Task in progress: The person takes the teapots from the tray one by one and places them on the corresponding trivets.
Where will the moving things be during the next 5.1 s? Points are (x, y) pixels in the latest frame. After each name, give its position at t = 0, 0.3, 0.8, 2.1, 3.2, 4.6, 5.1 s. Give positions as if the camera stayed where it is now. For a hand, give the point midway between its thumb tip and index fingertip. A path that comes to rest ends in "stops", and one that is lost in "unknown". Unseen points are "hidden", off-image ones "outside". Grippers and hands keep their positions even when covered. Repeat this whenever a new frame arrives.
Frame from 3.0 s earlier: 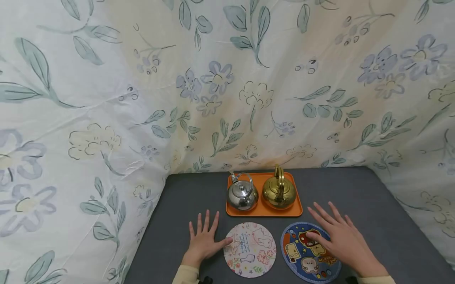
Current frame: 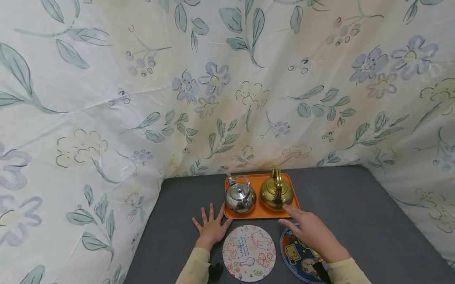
right hand: (283, 215) (280, 215) (274, 212) (261, 205) (256, 201) (249, 190) (248, 193)

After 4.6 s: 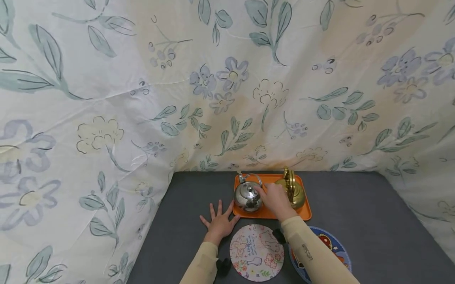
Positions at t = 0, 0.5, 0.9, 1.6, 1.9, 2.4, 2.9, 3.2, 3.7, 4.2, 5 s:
silver teapot: (249, 196) (249, 196) (249, 196) (250, 197) (250, 197) (251, 197) (252, 200) (252, 201) (253, 206) (254, 210) (256, 219)
right hand: (260, 190) (259, 193) (258, 190) (260, 189) (262, 188) (263, 189) (265, 190) (266, 191) (266, 196) (269, 199) (272, 208)

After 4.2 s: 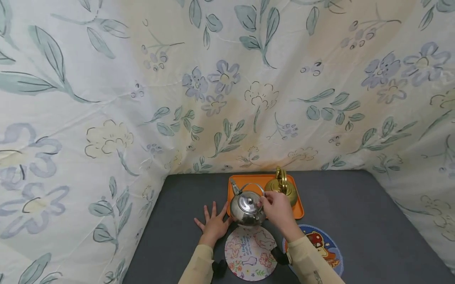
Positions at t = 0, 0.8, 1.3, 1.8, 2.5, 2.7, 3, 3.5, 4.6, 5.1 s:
silver teapot: (247, 209) (249, 217) (252, 220) (252, 226) (249, 239) (248, 240) (250, 240) (250, 242) (250, 247) (250, 246)
right hand: (262, 197) (265, 207) (267, 208) (266, 214) (262, 227) (262, 229) (263, 228) (264, 230) (263, 238) (263, 237)

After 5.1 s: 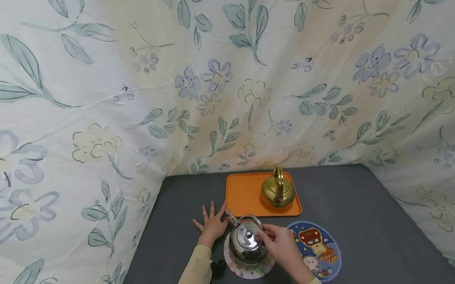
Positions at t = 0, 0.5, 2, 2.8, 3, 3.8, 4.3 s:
right hand: (259, 231) (260, 230) (269, 206) (276, 194) (278, 193) (283, 187) (285, 185)

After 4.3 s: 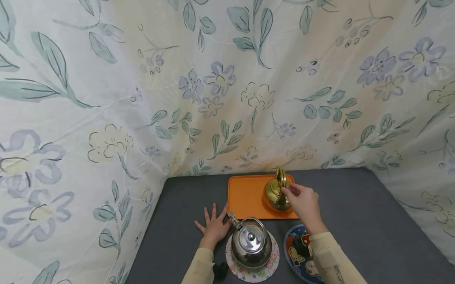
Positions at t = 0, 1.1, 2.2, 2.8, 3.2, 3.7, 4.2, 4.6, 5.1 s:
gold teapot: (281, 193) (281, 193) (281, 193) (280, 195) (281, 197) (281, 196) (282, 198) (282, 202) (284, 205)

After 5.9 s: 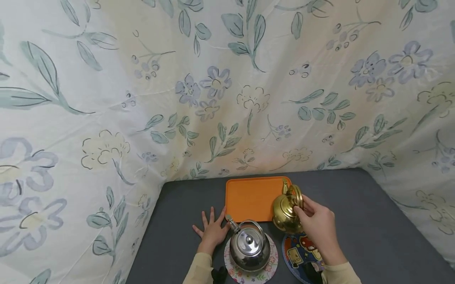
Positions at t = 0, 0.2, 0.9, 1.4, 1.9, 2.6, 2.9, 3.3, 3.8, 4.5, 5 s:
gold teapot: (289, 213) (291, 214) (295, 220) (295, 226) (297, 226) (301, 231) (304, 234) (305, 238) (308, 240) stops
right hand: (300, 201) (302, 203) (307, 209) (308, 215) (309, 215) (316, 223) (318, 226) (319, 230) (322, 233) (321, 235) (319, 235)

